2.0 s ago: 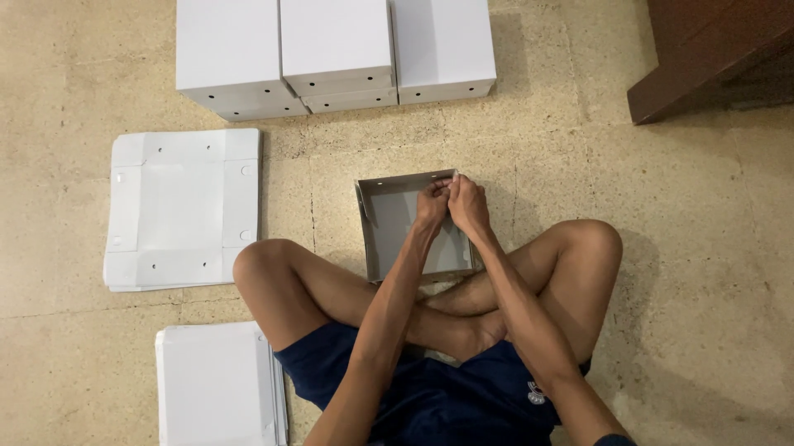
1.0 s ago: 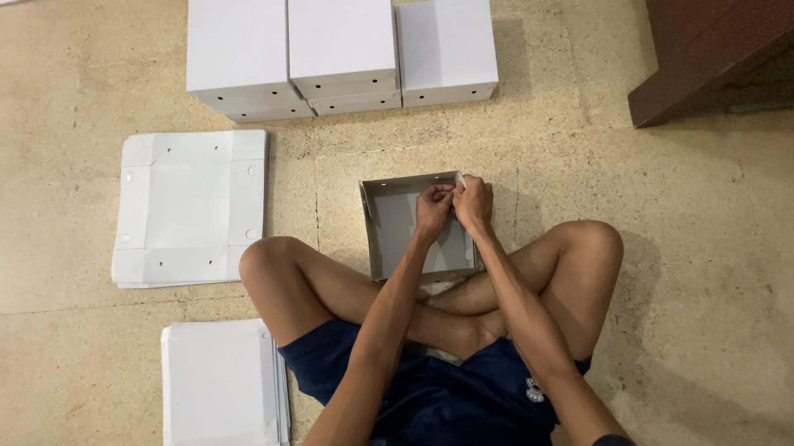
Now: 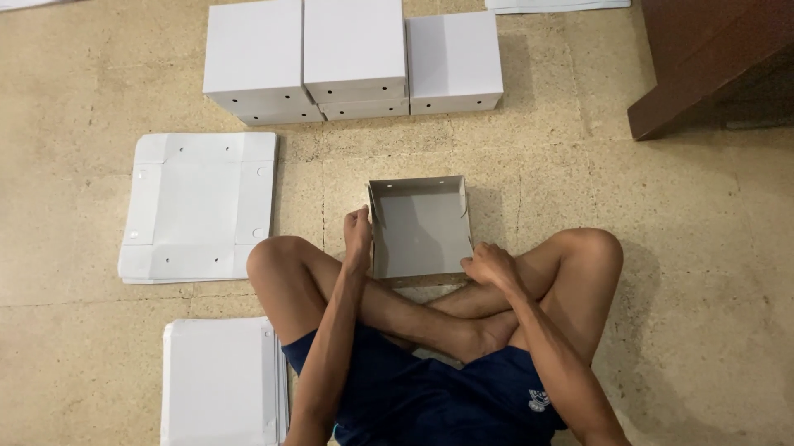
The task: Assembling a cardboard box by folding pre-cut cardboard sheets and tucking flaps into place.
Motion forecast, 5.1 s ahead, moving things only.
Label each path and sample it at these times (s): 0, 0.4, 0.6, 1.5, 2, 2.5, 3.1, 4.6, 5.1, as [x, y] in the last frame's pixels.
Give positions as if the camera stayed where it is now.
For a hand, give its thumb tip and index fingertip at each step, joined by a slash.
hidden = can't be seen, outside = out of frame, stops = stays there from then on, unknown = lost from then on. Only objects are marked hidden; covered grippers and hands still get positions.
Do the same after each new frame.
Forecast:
open cardboard box with gray interior: [421, 229] [424, 216] [420, 207] [428, 182] [428, 177] [431, 181] [429, 184] [427, 215] [425, 216]
left hand: [365, 208]/[364, 215] [367, 202]/[366, 207] [363, 207]/[351, 207] [418, 231]/[387, 196] [399, 228]/[376, 191] [400, 236]/[400, 230] [391, 229]/[398, 233] [383, 249]/[375, 255] [379, 256]/[373, 261]
right hand: [463, 262]/[478, 268] [456, 251]/[472, 260] [442, 245]/[456, 272] [459, 220]/[475, 194] [455, 216]/[483, 183] [464, 232]/[461, 227] [466, 231]/[462, 230] [476, 224]/[480, 235] [475, 224]/[477, 234]

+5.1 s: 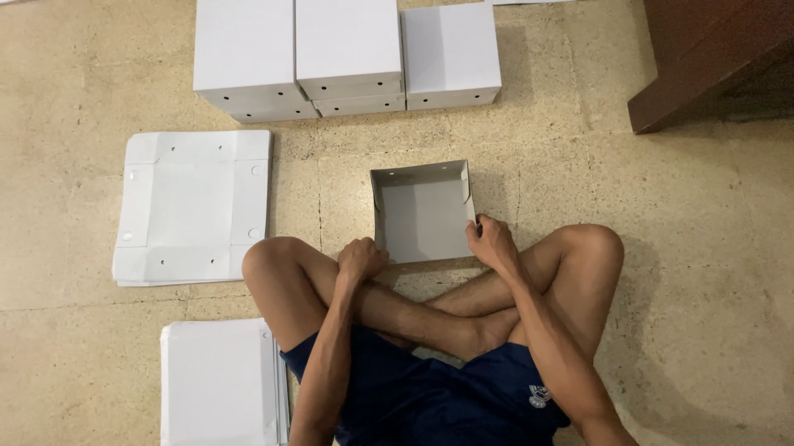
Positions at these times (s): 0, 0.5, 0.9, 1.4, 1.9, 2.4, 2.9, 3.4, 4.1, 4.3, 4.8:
left hand: [377, 255]/[371, 260] [376, 253]/[372, 257] [384, 251]/[376, 264] [377, 251]/[372, 259] [385, 252]/[374, 265] [379, 253]/[373, 260] [388, 253]/[378, 264] [380, 249]/[373, 260] [378, 244]/[370, 253] [383, 238]/[373, 256] [379, 183]/[366, 177]
right hand: [474, 222]/[475, 231] [469, 224]/[475, 227] [467, 219]/[472, 222] [466, 221]/[472, 223] [466, 219]/[472, 221] [466, 216]/[472, 219] [465, 217]/[472, 219] [467, 218]/[474, 220] [467, 216]/[474, 217] [466, 217]/[472, 219] [451, 175]/[465, 165]

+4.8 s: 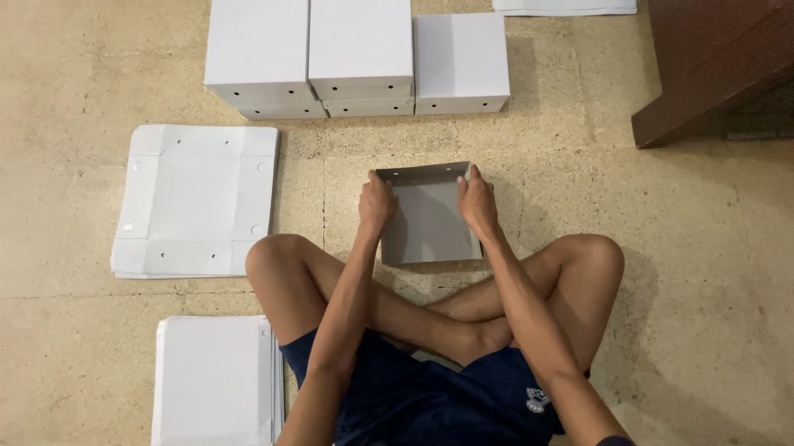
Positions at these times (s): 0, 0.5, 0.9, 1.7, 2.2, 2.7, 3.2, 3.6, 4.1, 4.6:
left hand: [386, 185]/[374, 179] [376, 191]/[377, 188] [377, 191]/[377, 186] [376, 192]/[375, 187] [444, 246]/[443, 232] [468, 262]/[467, 248] stops
right hand: [459, 180]/[474, 171] [465, 169]/[461, 181] [463, 180]/[460, 190] [466, 178]/[469, 178] [479, 230]/[496, 222] [480, 241]/[477, 256] [475, 246]/[484, 272] [473, 245]/[483, 270] [468, 248]/[467, 258] [474, 247]/[471, 256]

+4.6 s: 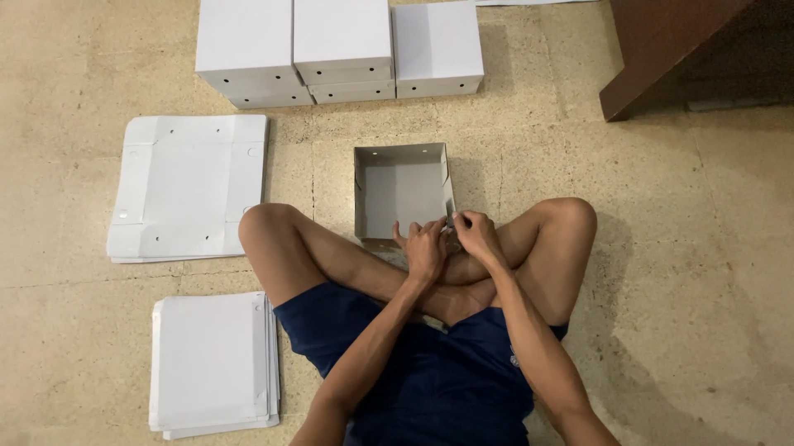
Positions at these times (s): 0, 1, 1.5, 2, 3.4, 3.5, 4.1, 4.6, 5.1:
left hand: [448, 231]/[448, 219] [448, 230]/[446, 221] [445, 227]/[443, 220] [444, 227]/[445, 217] [452, 222]/[450, 219] [452, 221]/[449, 218] [448, 223]/[446, 221] [359, 224]/[344, 224] [369, 248]/[357, 243]

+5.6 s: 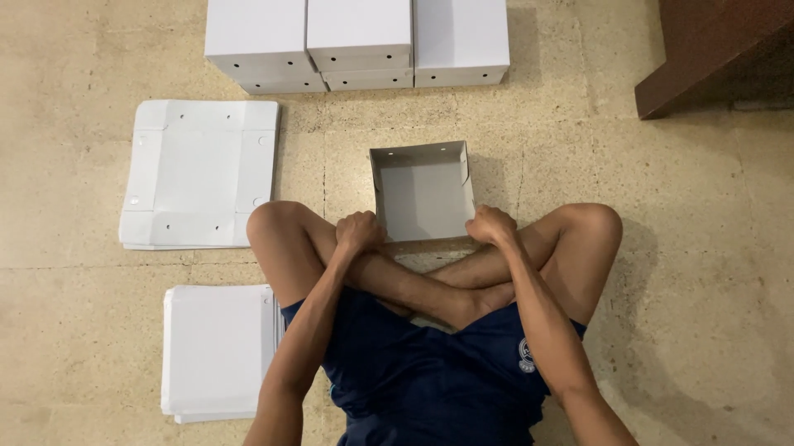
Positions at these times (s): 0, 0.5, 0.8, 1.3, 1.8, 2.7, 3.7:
left hand: [378, 229]/[370, 232] [384, 229]/[373, 235] [380, 230]/[372, 234] [380, 231]/[372, 233] [375, 221]/[372, 229] [380, 225]/[375, 231] [396, 198]/[380, 205]
right hand: [469, 223]/[481, 225] [467, 228]/[482, 230] [470, 229]/[484, 236] [469, 225]/[484, 232] [466, 220]/[483, 226] [474, 222]/[487, 231] [470, 201]/[484, 212]

